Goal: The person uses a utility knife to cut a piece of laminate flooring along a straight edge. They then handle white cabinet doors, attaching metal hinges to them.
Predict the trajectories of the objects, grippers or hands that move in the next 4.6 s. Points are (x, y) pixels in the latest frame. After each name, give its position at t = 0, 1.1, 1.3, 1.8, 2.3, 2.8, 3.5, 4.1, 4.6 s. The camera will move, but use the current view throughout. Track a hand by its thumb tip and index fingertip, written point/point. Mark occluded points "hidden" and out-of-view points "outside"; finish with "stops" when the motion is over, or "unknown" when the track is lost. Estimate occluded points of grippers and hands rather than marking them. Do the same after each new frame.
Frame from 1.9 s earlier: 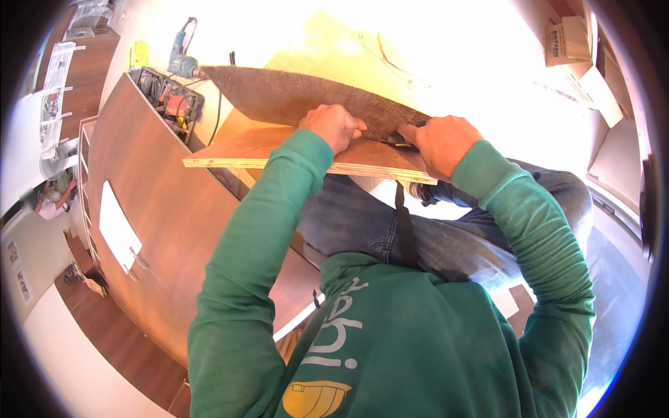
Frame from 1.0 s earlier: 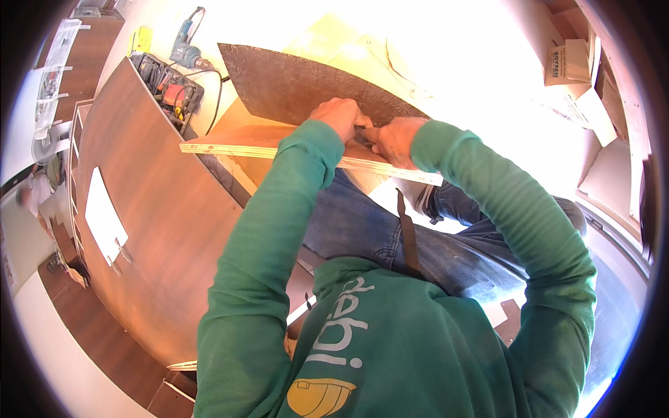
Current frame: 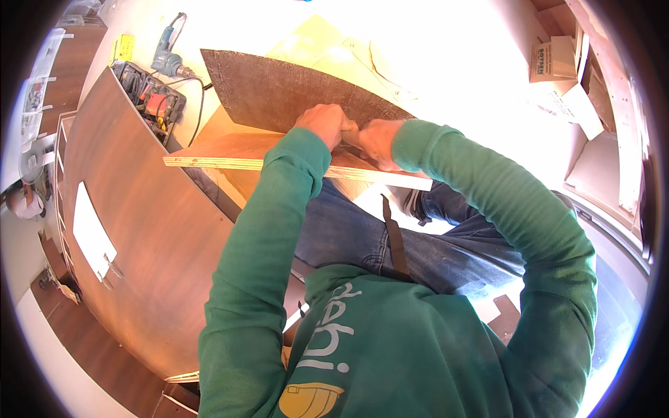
utility knife: (351, 148) (433, 159) (392, 158) (416, 161) (437, 164) (438, 154) (434, 142) (430, 166) (389, 153)
dark brown laminate sheet: (301, 94) (311, 96) (314, 94) (309, 90) (316, 95) (322, 98) (330, 112) (320, 98) (321, 89)
left hand: (333, 130)/(347, 126) (332, 140)/(358, 130) (329, 140)/(356, 131) (329, 134)/(353, 126) (329, 136)/(356, 132) (351, 148)/(350, 133) (356, 152)/(360, 143) (347, 149)/(373, 142) (343, 149)/(380, 140)
right hand: (375, 156)/(351, 145) (466, 175)/(444, 151) (429, 173)/(408, 147) (361, 154)/(358, 148) (472, 173)/(448, 156) (456, 165)/(445, 149) (441, 145)/(448, 140) (456, 182)/(441, 157) (423, 170)/(397, 147)

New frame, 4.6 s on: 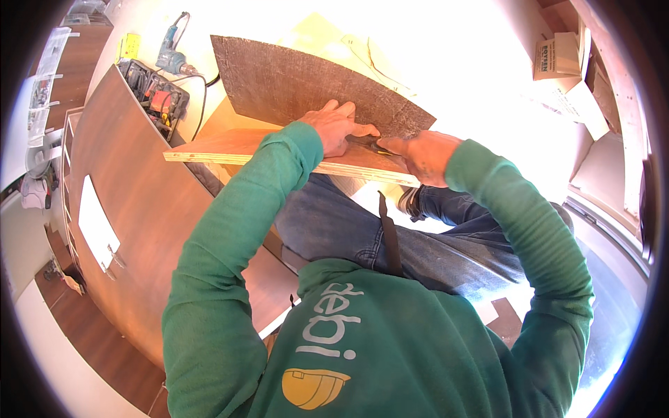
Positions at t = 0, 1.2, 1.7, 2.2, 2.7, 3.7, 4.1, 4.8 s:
utility knife: (383, 148) (458, 163) (395, 150) (448, 147) (470, 136) (378, 143) (346, 140) (394, 153)
left hand: (338, 145)/(375, 136) (341, 142)/(377, 129) (337, 139)/(378, 128) (340, 140)/(379, 129) (340, 140)/(379, 128) (332, 129)/(372, 122) (344, 117)/(374, 118) (350, 116)/(376, 115)
right hand: (417, 166)/(392, 143) (488, 183)/(458, 152) (433, 162)/(401, 145) (476, 157)/(451, 142) (512, 136)/(476, 124) (402, 156)/(382, 139) (351, 145)/(345, 138) (427, 172)/(406, 144)

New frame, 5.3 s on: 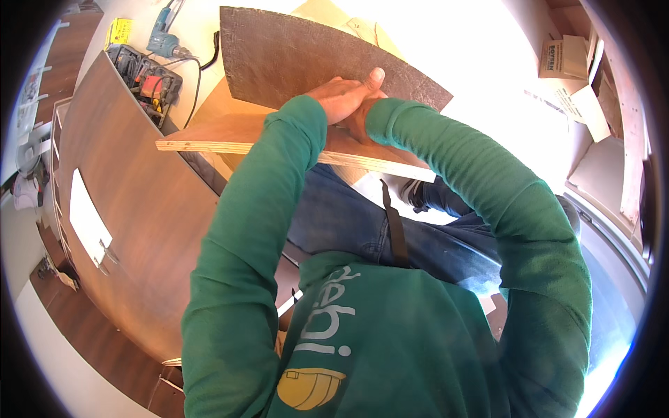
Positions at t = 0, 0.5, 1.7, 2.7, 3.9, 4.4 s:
utility knife: (422, 148) (437, 151) (453, 149) (404, 135) (355, 128) (466, 154)
left hand: (379, 73)/(376, 101) (385, 90)/(382, 99) (361, 103)/(378, 93) (362, 105)/(381, 92) (381, 92)/(367, 96) (384, 96)/(370, 100)
right hand: (357, 128)/(339, 118) (473, 164)/(444, 145) (477, 166)/(486, 157) (430, 149)/(437, 146) (380, 135)/(383, 133) (486, 168)/(496, 165)

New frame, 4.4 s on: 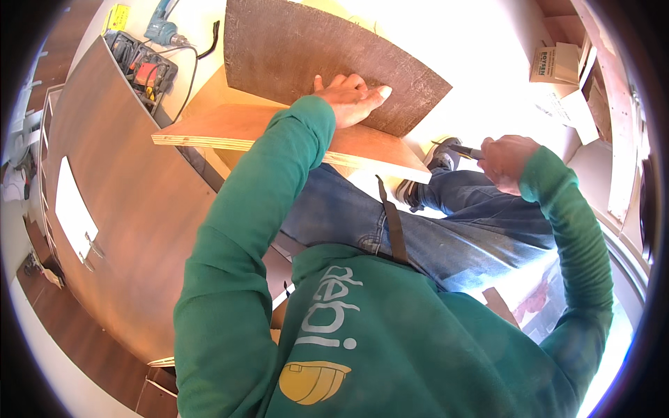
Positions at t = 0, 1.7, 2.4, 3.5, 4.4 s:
utility knife: (465, 152) (445, 116) (432, 104) (472, 154) (460, 146)
dark brown laminate sheet: (326, 59) (332, 62) (311, 71) (321, 64) (323, 62)
left hand: (387, 91)/(371, 95) (378, 114)/(378, 96) (362, 128)/(383, 101) (363, 114)/(396, 116) (367, 109)/(400, 115)
right hand: (484, 166)/(493, 164) (425, 135)/(433, 123) (415, 105)/(426, 108) (484, 161)/(479, 155) (466, 153)/(457, 148)

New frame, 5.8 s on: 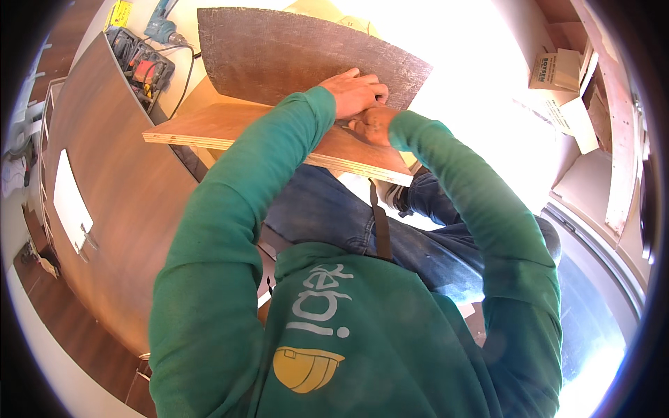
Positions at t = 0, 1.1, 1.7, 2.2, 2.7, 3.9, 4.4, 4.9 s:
utility knife: (346, 123) (342, 121) (347, 119) (344, 119) (429, 139) (345, 122) (395, 136) (384, 132)
dark brown laminate sheet: (309, 57) (307, 56) (314, 54) (311, 56) (317, 60) (309, 60) (315, 64) (326, 59)
left hand: (363, 112)/(378, 115) (358, 106)/(378, 109) (348, 97)/(385, 101) (349, 98)/(385, 99) (338, 104)/(375, 106) (331, 103)/(375, 105) (331, 101)/(376, 104) (342, 99)/(377, 99)
right hand: (350, 128)/(345, 121) (356, 128)/(353, 122) (356, 125)/(350, 118) (357, 127)/(358, 123) (436, 145)/(433, 142) (355, 128)/(357, 125) (407, 146)/(409, 143) (324, 117)/(326, 112)

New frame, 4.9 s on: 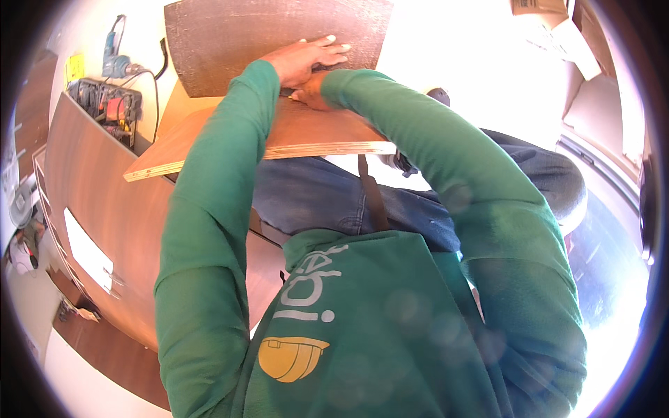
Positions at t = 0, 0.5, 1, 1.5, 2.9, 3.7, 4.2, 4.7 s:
utility knife: (363, 93) (355, 92) (337, 92) (413, 95) (340, 95) (327, 97) (339, 100) (422, 90)
left hand: (307, 72)/(346, 60) (304, 64)/(343, 61) (304, 86)/(343, 63) (301, 85)/(345, 58) unknown
right hand: (295, 95)/(298, 88) (371, 96)/(368, 93) (348, 95)/(354, 93) (415, 102)/(413, 95) (358, 104)/(358, 98) (347, 103)/(337, 91) (358, 109)/(352, 101) (430, 101)/(422, 92)

